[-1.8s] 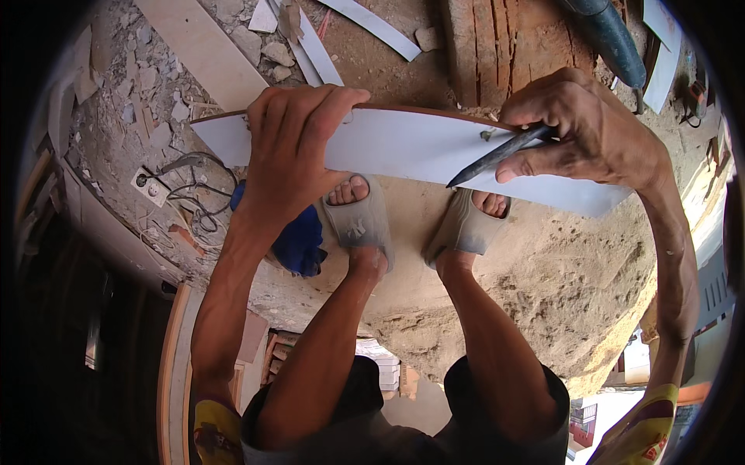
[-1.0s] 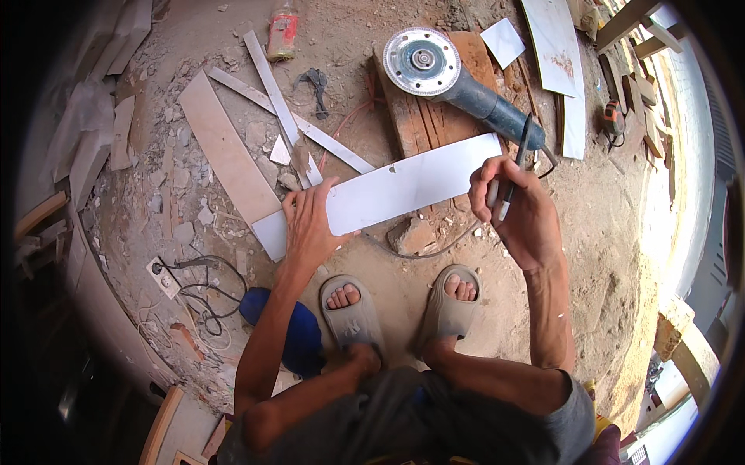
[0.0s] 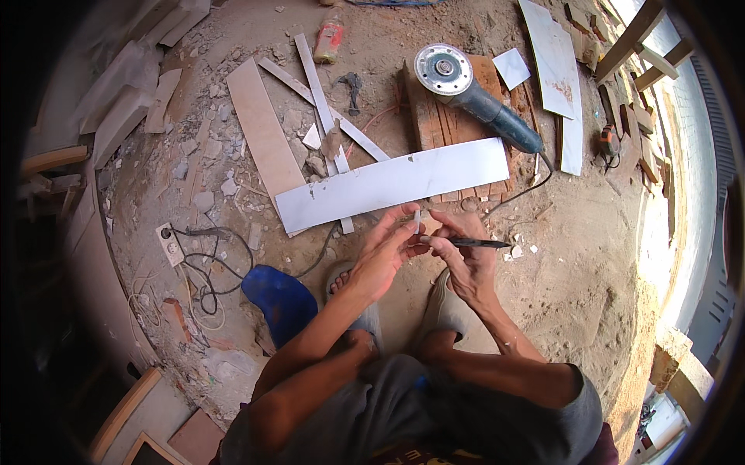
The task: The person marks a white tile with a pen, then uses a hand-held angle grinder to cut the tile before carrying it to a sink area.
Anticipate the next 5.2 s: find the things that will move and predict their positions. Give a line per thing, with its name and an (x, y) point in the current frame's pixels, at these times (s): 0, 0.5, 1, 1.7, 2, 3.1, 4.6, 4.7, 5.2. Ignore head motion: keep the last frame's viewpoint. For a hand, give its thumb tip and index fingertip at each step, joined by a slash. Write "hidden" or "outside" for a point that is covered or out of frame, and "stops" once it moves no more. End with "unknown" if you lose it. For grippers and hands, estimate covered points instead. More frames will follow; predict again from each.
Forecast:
long white tile strip: (392, 181) (392, 181) (392, 181) (410, 187) (389, 192) (358, 198) stops
black marker pen: (466, 242) (470, 246) (563, 76) (543, 62) (608, 139) (486, 265) (500, 212) (499, 215) (507, 208)
small square white tile: (511, 69) (511, 69) (511, 69) (533, 62) (547, 133) (439, 192) (447, 180) (448, 181) (458, 172)
left hand: (412, 222)/(419, 206) (408, 220)/(417, 206) (428, 185)/(430, 175) (391, 212)/(391, 162) (366, 215)/(363, 164) (425, 157)/(433, 152) (443, 213)/(440, 146) (444, 212)/(444, 145) (458, 204)/(460, 138)
right hand: (429, 242)/(432, 216) (429, 238)/(436, 225) (544, 80)/(536, 70) (544, 66)/(547, 54) (584, 123)/(575, 130) (463, 241)/(474, 207) (471, 208)/(476, 199) (471, 209)/(476, 199) (486, 205)/(496, 193)

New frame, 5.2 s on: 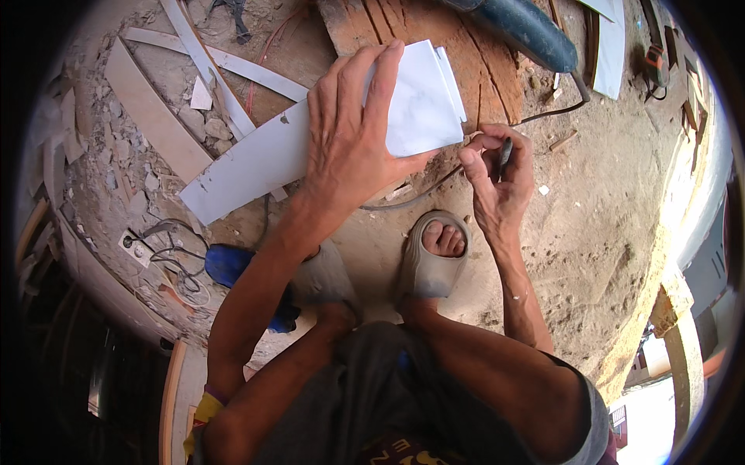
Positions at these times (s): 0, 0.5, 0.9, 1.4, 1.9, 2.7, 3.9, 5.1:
black marker pen: (504, 155) (575, 173) (497, 140) (490, 142) (491, 143) (509, 145) (505, 126) (566, 128)
left hand: (422, 145)/(406, 46) (428, 152)/(420, 68) (424, 153)/(422, 74) (423, 153)/(423, 73) stops
right hand: (467, 149)/(486, 125) (569, 163)/(575, 139) (469, 138)/(497, 119) (469, 134)/(491, 115) (468, 132)/(494, 116) (481, 135)/(496, 119) (476, 111)/(487, 91) (559, 102)/(563, 88)

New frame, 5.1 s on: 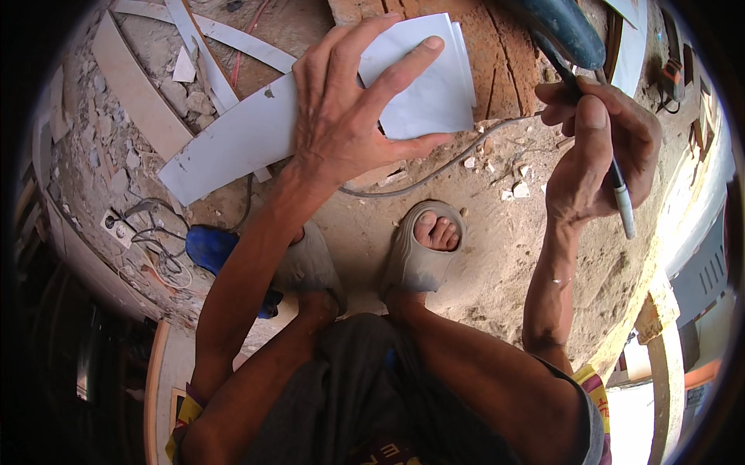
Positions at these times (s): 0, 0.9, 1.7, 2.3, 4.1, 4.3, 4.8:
black marker pen: (594, 130) (528, 92) (528, 149) (539, 207) (319, 281) (318, 266) (354, 273)
small square white tile: (419, 79) (419, 78) (419, 78) (415, 78) (181, 20) stops
left hand: (430, 131)/(439, 51) (431, 131)/(443, 54) (430, 130)/(447, 51) (428, 128)/(426, 43) (212, 220)/(244, 196) (214, 220)/(243, 196) (231, 316)/(224, 241)
right hand: (591, 99)/(594, 86) (492, 65)/(496, 56) (503, 121)/(502, 114) (521, 179)/(527, 165) (358, 311)/(355, 275) (332, 290)/(326, 276) (381, 308)/(378, 271)

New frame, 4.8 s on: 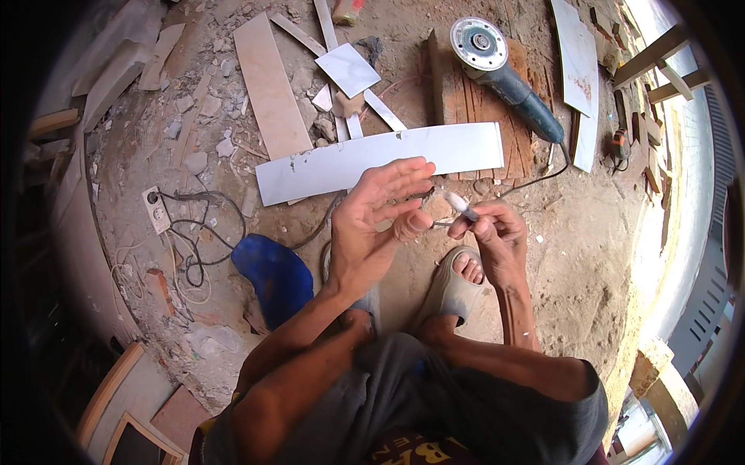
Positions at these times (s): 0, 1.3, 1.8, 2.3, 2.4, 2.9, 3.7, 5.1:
long white tile strip: (382, 155) (395, 157) (410, 136) (432, 90) (445, 85) (464, 84) (535, 110) (447, 91)
blue angle grinder: (508, 83) (508, 83) (510, 82) (580, 136) (597, 161) (570, 179) (556, 174) (532, 118)
left hand: (421, 195)/(412, 168) (385, 184)/(389, 129) (376, 172)/(372, 111) (421, 126)/(424, 64) (438, 120)/(442, 60) (455, 115)/(461, 61) (553, 164)/(566, 183) (428, 119)/(436, 61)
right hand: (482, 226)/(476, 213) (635, 239)/(643, 156) (509, 113)/(536, 78) (559, 161)/(569, 161) (568, 184)/(576, 184) (556, 220)/(553, 197) (575, 275)/(535, 227) (541, 168)/(544, 151)

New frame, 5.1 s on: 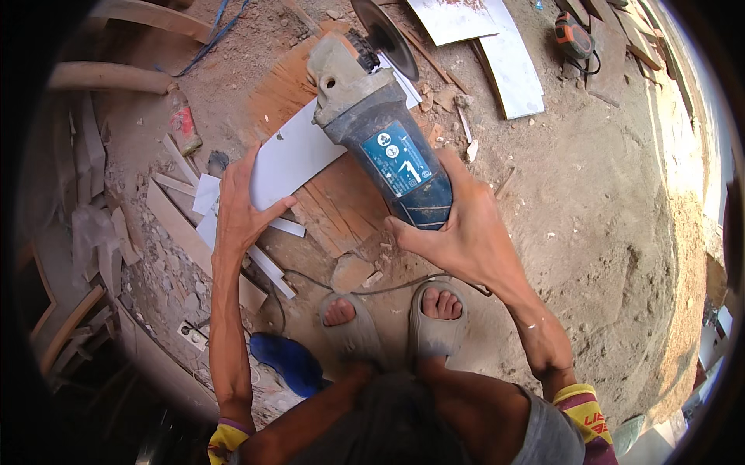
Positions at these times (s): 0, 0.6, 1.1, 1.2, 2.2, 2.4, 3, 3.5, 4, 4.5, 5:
blue angle grinder: (380, 130) (365, 115) (362, 109) (363, 108) (364, 109) (366, 108) (367, 107) (367, 106) (367, 106) (367, 108) (371, 113)
left hand: (292, 202)/(256, 144) (281, 209)/(253, 147) stops
right hand: (394, 227)/(415, 172) (372, 193)/(397, 145) (365, 182)/(393, 135) (366, 182)/(392, 135) (370, 180)/(395, 134) (370, 180)/(397, 135) (367, 180)/(396, 136) (367, 179)/(396, 137) (366, 179)/(397, 136) (370, 179)/(397, 134) (373, 185)/(400, 142)

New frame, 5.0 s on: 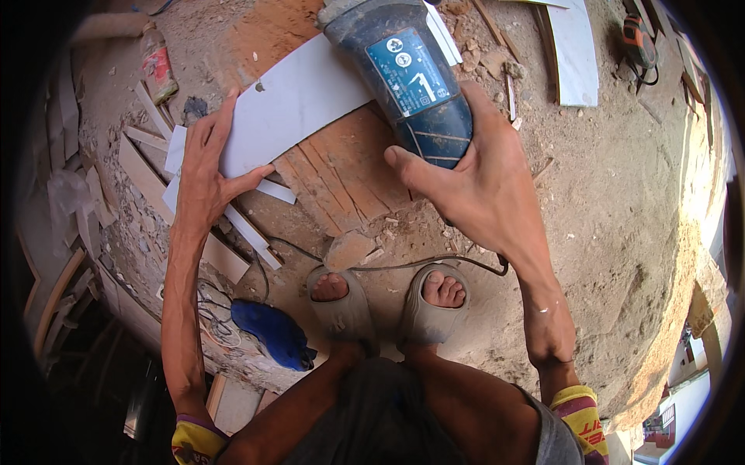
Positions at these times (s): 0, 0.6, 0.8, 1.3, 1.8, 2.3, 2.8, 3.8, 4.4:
blue angle grinder: (398, 60) (400, 66) (401, 68) (405, 73) (410, 80) (415, 86) (417, 94) (423, 106) (428, 115)
right hand: (398, 160)/(435, 104) (400, 165)/(435, 111) (401, 167)/(436, 115) (406, 174)/(438, 117) (409, 182)/(441, 131) (411, 189)/(442, 134) (414, 198)/(444, 141) (422, 210)/(452, 150) (422, 217)/(453, 164)

